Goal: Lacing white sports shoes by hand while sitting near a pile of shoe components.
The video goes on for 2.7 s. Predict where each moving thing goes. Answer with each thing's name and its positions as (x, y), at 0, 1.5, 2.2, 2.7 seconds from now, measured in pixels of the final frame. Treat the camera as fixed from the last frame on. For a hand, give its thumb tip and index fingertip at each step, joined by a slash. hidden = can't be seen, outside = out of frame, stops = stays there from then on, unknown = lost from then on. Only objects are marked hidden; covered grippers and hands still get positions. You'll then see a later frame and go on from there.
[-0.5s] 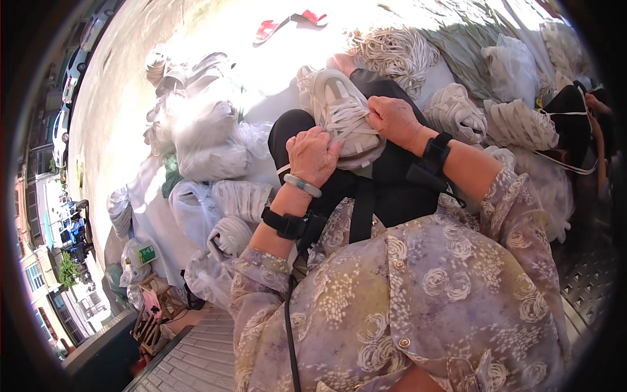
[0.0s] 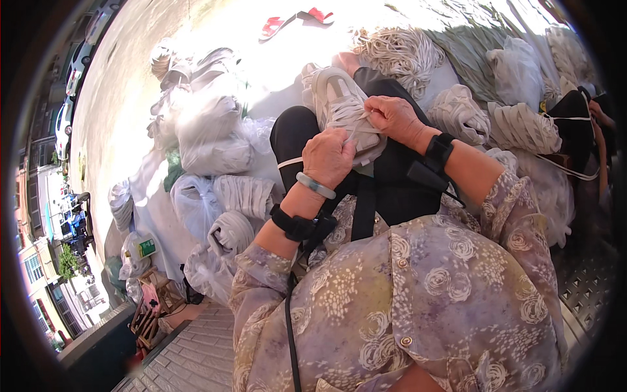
left hand: (353, 143)/(342, 145) (315, 161)/(311, 164) (224, 217)/(223, 220) (318, 168)/(322, 173)
right hand: (373, 112)/(370, 109) (441, 123)/(443, 122) (528, 102)/(529, 103) (399, 144)/(401, 148)

